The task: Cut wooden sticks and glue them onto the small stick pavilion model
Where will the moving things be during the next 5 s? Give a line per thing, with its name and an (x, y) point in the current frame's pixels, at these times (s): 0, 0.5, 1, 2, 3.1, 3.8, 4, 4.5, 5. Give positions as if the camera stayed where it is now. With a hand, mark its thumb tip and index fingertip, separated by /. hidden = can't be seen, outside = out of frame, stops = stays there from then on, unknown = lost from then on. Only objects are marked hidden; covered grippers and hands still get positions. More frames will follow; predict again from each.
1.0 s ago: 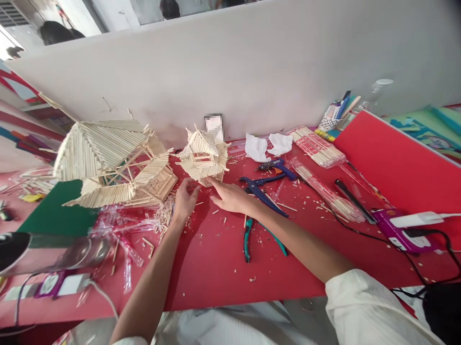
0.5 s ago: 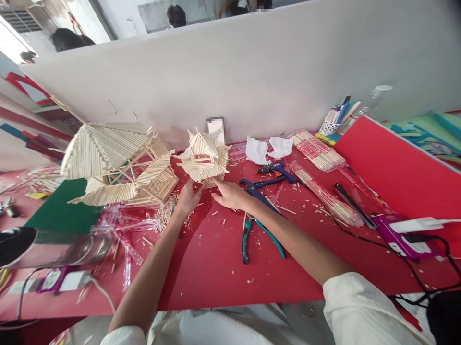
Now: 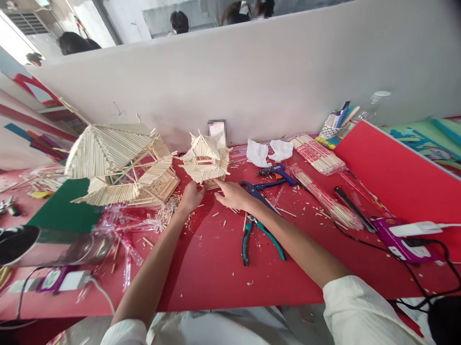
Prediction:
short wooden stick: (209, 188) (209, 187) (211, 191) (218, 200) (226, 199) stops
left hand: (208, 184)/(210, 180) (207, 186)/(209, 183) (198, 196)/(200, 194) (217, 201)/(220, 201) (223, 203)/(228, 203) (213, 200)/(218, 200) (214, 199)/(218, 197) (226, 205)/(225, 209) (228, 206)/(225, 208)
right hand: (216, 193)/(210, 177) (214, 194)/(211, 179) (217, 202)/(213, 202) (217, 201)/(220, 197) (236, 195)/(233, 196) (239, 192)/(235, 194) (234, 197)/(230, 197) (226, 201)/(224, 194) (224, 202)/(226, 193)

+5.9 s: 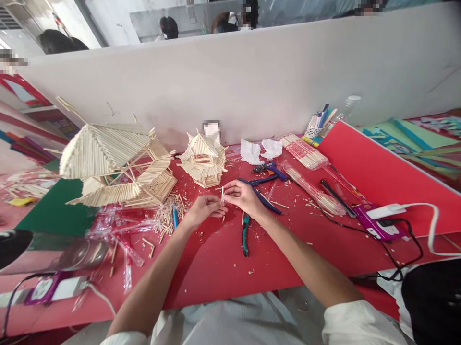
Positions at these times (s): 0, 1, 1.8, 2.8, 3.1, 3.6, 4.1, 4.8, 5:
blue-handled cutters: (257, 191) (257, 191) (254, 188) (239, 199) (237, 199) (205, 202) (187, 210) (194, 210) (194, 209)
short wooden stick: (223, 196) (223, 196) (218, 195) (221, 199) (220, 198) (194, 202) (179, 210) (185, 209) (185, 211)
left hand: (229, 203)/(225, 206) (230, 205)/(224, 199) (224, 205)/(220, 203) (227, 208)/(223, 206) (226, 208)/(222, 206) (199, 212)/(196, 208) (180, 220)/(179, 217) (188, 220)/(185, 217) (189, 220)/(186, 218)
right hand: (222, 198)/(225, 189) (220, 200)/(223, 193) (255, 198)/(258, 179) (242, 202)/(243, 201) (238, 202)/(249, 205) (208, 203)/(226, 214) (191, 210)/(208, 225) (198, 213)/(207, 220) (200, 213)/(209, 220)

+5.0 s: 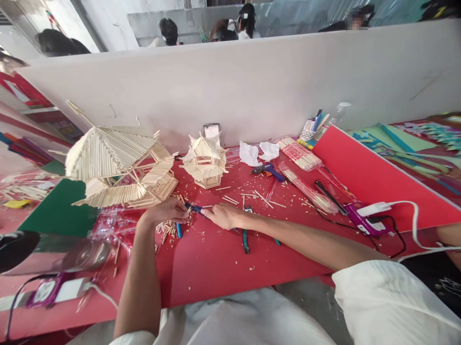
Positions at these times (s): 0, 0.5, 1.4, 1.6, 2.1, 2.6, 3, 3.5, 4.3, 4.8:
blue-handled cutters: (197, 209) (197, 207) (242, 194) (240, 194) (229, 195) (228, 196) (228, 196) (227, 197) (224, 197) (231, 193)
short wooden stick: (188, 211) (187, 208) (206, 206) (206, 206) (209, 191) (210, 193) (210, 193) (209, 194) (207, 193) (210, 191)
left hand: (192, 220)/(189, 218) (191, 214)/(186, 214) (204, 210)/(203, 210) (201, 209)/(201, 210) (213, 192)/(210, 195) (214, 192)/(212, 195) (214, 192)/(212, 196) (213, 194)/(211, 197) (210, 192)/(208, 194) (212, 191)/(208, 193)
right hand: (202, 213)/(211, 220) (200, 210)/(212, 223) (243, 199)/(249, 199) (241, 198)/(249, 201) (230, 199)/(242, 209) (230, 199)/(244, 209) (230, 200)/(243, 209) (230, 201)/(243, 210) (228, 199)/(240, 210) (234, 197)/(244, 206)

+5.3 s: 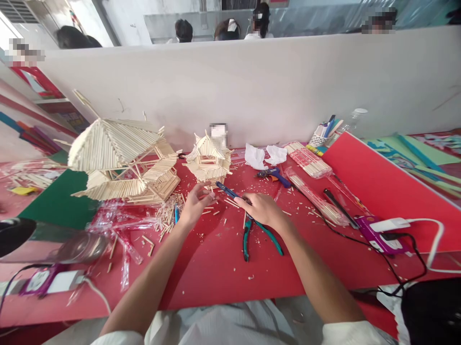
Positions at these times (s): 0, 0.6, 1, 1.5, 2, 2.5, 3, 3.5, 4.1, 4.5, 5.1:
blue-handled cutters: (233, 194) (228, 200) (229, 199) (228, 199) (226, 200) (223, 199) (251, 190) (255, 191) stops
short wooden stick: (211, 193) (215, 195) (215, 195) (215, 194) (214, 193) (203, 194) (206, 201) (213, 190) (208, 184) stops
left hand: (215, 194)/(211, 185) (220, 198)/(213, 191) (221, 198)/(214, 191) (220, 199)/(213, 191) (218, 199)/(211, 190) (210, 201)/(208, 189) (207, 202)/(204, 199) (211, 190)/(208, 192) (203, 184)/(202, 183) (206, 185)/(207, 176) (213, 180)/(212, 171)
right hand: (235, 198)/(243, 208) (230, 203)/(242, 212) (231, 204)/(243, 212) (230, 203)/(244, 214) (228, 202)/(238, 214) (229, 202)/(240, 214) (250, 197)/(261, 187) (225, 206)/(219, 187) (216, 197)/(212, 176) (218, 194)/(212, 175) (219, 193)/(212, 177)

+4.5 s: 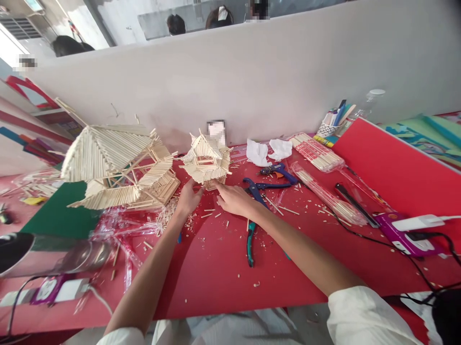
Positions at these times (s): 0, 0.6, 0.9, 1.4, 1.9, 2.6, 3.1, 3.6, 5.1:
blue hot glue gun: (278, 171) (278, 171) (278, 171) (278, 171) (278, 171) (278, 171) (278, 171) (278, 171) (263, 178)
left hand: (205, 186)/(206, 177) (212, 181)/(211, 171) (211, 180)/(211, 172) (213, 179)/(211, 171) (212, 181)/(212, 173) (210, 180)/(210, 174) (207, 188)/(205, 183) (214, 192)/(214, 188) (207, 192)/(207, 194)
right hand: (218, 196)/(211, 176) (219, 195)/(212, 178) (218, 195)/(212, 178) (218, 196)/(212, 175) (218, 196)/(212, 175) (218, 195)/(211, 177) (218, 197)/(213, 177) (218, 212)/(212, 186) (267, 185)/(262, 173)

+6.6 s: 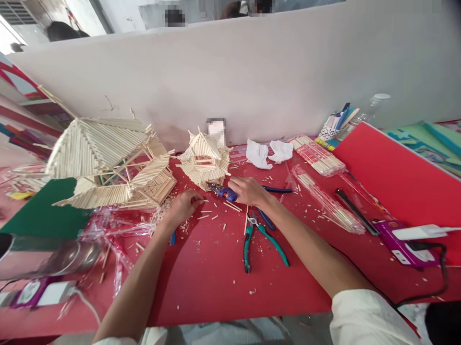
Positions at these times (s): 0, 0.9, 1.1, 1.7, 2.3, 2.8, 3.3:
blue hot glue gun: (225, 193) (239, 183) (238, 184) (235, 186) (235, 186) (236, 188) (234, 189)
left hand: (200, 200)/(203, 201) (204, 199)/(202, 194) (210, 203)/(205, 202) (211, 204)/(206, 204) (211, 203)/(205, 203) (208, 202)/(204, 200) (207, 202)/(203, 201)
right hand: (228, 192)/(231, 191) (234, 191)/(241, 194) (233, 193)/(241, 198) (230, 194)/(243, 197) (231, 193)/(239, 199) stops

